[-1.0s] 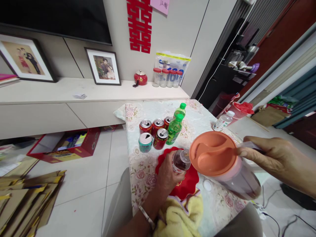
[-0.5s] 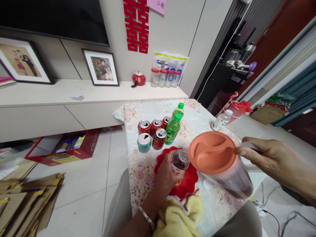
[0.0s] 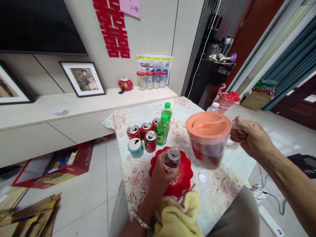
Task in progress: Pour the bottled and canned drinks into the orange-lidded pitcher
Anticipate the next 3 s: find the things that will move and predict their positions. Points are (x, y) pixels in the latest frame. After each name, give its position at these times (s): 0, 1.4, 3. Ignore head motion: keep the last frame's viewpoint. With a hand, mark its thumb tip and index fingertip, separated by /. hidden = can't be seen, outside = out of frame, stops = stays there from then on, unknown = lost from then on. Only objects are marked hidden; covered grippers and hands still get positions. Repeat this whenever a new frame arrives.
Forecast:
orange-lidded pitcher: (208, 140) (191, 133) (199, 133)
white bottle cap: (202, 178) (202, 178) (190, 151)
right hand: (234, 117)/(244, 135) (210, 125)/(208, 124) (187, 154)/(185, 143)

